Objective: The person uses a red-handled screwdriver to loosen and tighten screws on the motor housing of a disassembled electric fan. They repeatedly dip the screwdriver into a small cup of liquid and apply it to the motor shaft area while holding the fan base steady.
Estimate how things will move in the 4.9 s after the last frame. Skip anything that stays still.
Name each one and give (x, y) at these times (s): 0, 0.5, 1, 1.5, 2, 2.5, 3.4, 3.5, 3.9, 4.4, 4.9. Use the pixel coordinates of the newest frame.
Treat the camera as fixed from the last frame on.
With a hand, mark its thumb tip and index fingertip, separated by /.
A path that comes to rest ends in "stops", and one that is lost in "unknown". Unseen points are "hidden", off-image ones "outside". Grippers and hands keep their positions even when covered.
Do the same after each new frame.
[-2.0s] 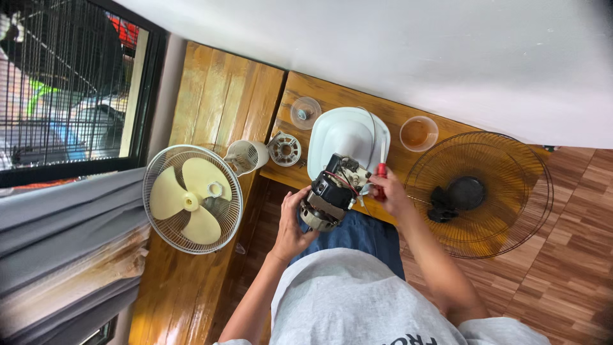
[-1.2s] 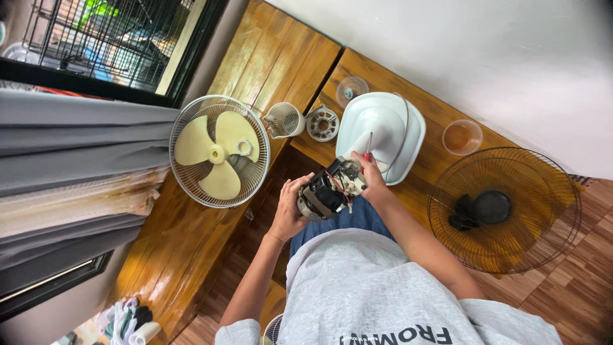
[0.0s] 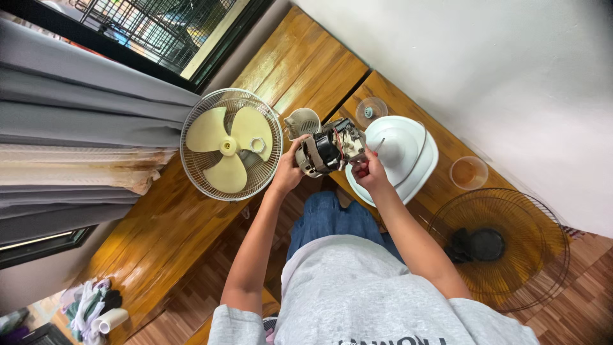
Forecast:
white fan stand with exposed motor: (369, 151) (369, 143) (357, 140) (368, 142) (400, 151) (424, 162) (444, 167) (447, 165) (443, 166) (440, 172) (413, 174)
red-handled screwdriver: (372, 156) (382, 166) (380, 158) (383, 155) hidden hidden (441, 176) (450, 173) (438, 174) (452, 168) (446, 186)
left hand: (313, 166)/(309, 136) (307, 148)/(304, 121) (303, 146)/(299, 120) (322, 152)/(318, 121) (367, 163)/(377, 128) (420, 189)/(424, 144) (418, 205)/(424, 162) (413, 208)/(422, 165) (412, 202)/(420, 161) (418, 188)/(423, 158) (387, 173)/(387, 168)
right hand: (366, 146)/(363, 152) (370, 165)/(368, 167) (368, 156)/(369, 150) (379, 146)/(371, 149) (410, 144)/(402, 132) (430, 163)/(425, 156) (430, 175)/(426, 163) (439, 174)/(435, 161) (421, 173)/(428, 162) (434, 185)/(428, 171) (406, 172)/(409, 175)

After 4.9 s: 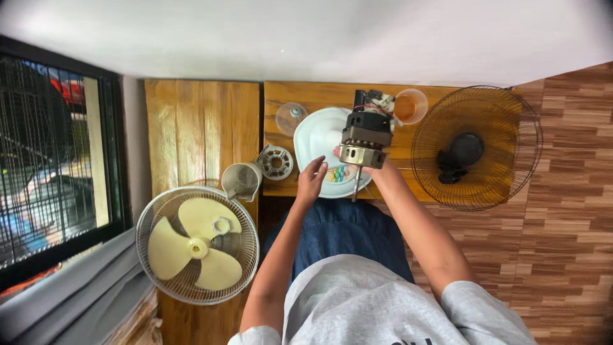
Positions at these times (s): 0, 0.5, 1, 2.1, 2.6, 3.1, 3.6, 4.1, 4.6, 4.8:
white fan stand with exposed motor: (347, 144) (338, 149) (337, 153) (332, 195) (318, 215) (314, 225) (318, 220) (317, 214) stops
red-handled screwdriver: (378, 134) (386, 154) (445, 224) (448, 213) (461, 179) (440, 138) (415, 108) (409, 104) (422, 125) (414, 129)
left hand: (325, 165)/(323, 157) (344, 158)/(325, 133) (347, 146)/(333, 137) (366, 172)/(357, 160) (350, 181)/(341, 171) (344, 184)/(333, 179) (352, 183)/(336, 183) (344, 181)/(333, 175) stops
right hand: (340, 149)/(344, 147) (376, 162)/(373, 154) (429, 227)/(430, 213) (435, 222)/(436, 205) (453, 192)/(452, 179) (434, 147)/(449, 136) (419, 115)/(421, 106) (417, 106)/(412, 98) (435, 129)/(427, 122) (428, 135)/(421, 126)

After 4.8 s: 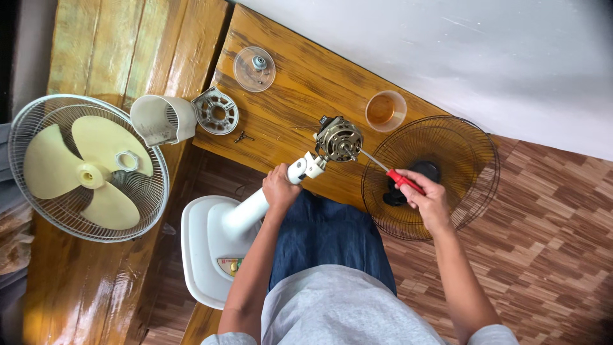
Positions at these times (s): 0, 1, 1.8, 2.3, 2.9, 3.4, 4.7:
white fan stand with exposed motor: (254, 208) (259, 220) (259, 229) (257, 231) stops
red-handled screwdriver: (393, 173) (362, 177) (354, 178) (353, 177) (401, 127) (396, 116) (359, 174)
left hand: (296, 182)/(290, 173) (298, 190)/(292, 184) (294, 196)/(290, 190) (294, 198)/(290, 191) stops
right hand: (403, 188)/(400, 173) (367, 192)/(367, 175) (355, 191)/(358, 175) (355, 189)/(357, 173) (400, 132)/(403, 123) (399, 125)/(400, 113) (364, 186)/(363, 171)

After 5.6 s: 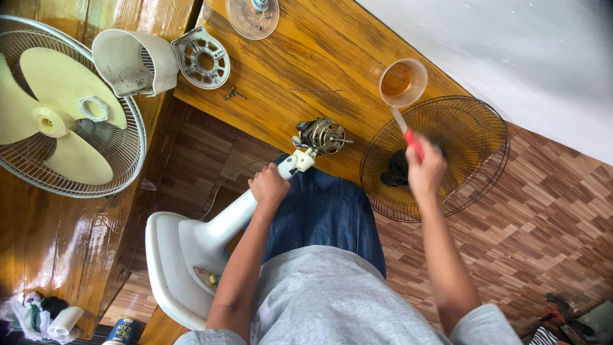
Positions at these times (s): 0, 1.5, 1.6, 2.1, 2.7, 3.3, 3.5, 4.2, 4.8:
red-handled screwdriver: (408, 135) (361, 154) (361, 154) (364, 157) (414, 89) (402, 147) (374, 166) (359, 168) (359, 167)
right hand: (410, 148)/(415, 134) (368, 162)/(367, 148) (366, 162)/(366, 149) (370, 165)/(368, 151) (411, 101)/(417, 87) (416, 154)/(411, 142) (385, 174)/(383, 161) (363, 178)/(364, 164) (363, 177)/(364, 163)

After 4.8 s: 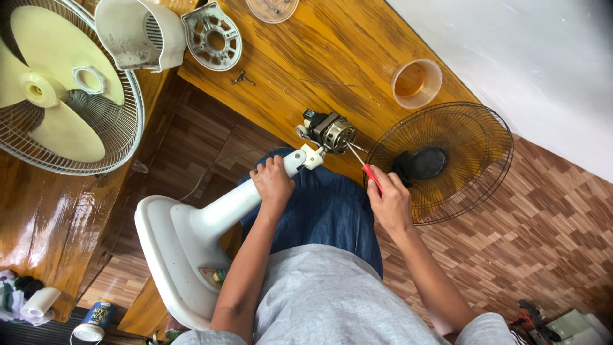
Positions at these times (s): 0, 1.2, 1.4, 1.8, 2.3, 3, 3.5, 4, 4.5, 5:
white fan stand with exposed motor: (239, 201) (240, 201) (240, 201) (241, 200) (243, 199) (243, 198) (242, 199) (246, 194) (247, 188) (250, 187)
red-handled screwdriver: (367, 169) (424, 94) (429, 105) (377, 170) (361, 169) (362, 168) (424, 121) (427, 93) (432, 120) (351, 158)
left hand: (283, 179)/(280, 168) (286, 178)/(282, 165) (287, 177)/(283, 163) (288, 175)/(285, 163) (289, 175)/(285, 164) (291, 176)/(287, 165) (291, 175)/(287, 163) (296, 175)/(294, 164) (300, 180)/(300, 164) (304, 176)/(303, 162)
right hand: (371, 180)/(372, 165) (422, 105)/(431, 92) (431, 115)/(432, 105) (390, 179)/(387, 166) (369, 178)/(368, 166) (369, 180)/(369, 165) (433, 136)/(436, 120) (426, 103)/(433, 92) (441, 133)/(441, 121) (358, 166)/(355, 153)

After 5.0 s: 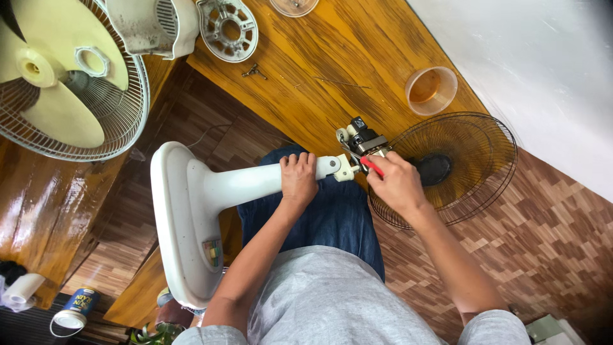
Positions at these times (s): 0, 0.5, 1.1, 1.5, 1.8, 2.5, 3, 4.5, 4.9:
white fan stand with exposed motor: (256, 182) (257, 182) (258, 181) (259, 181) (259, 180) (261, 177) (260, 173) stops
red-handled screwdriver: (365, 160) (359, 159) (358, 158) (359, 158) (369, 152) (435, 107) (430, 122) (355, 141) (437, 116)
right hand: (371, 169)/(369, 155) (362, 171)/(361, 157) (362, 171)/(361, 156) (362, 170)/(362, 156) (377, 163)/(373, 150) (435, 117)/(441, 106) (435, 130)/(437, 119) (354, 145)/(360, 143) (441, 118)/(445, 113)

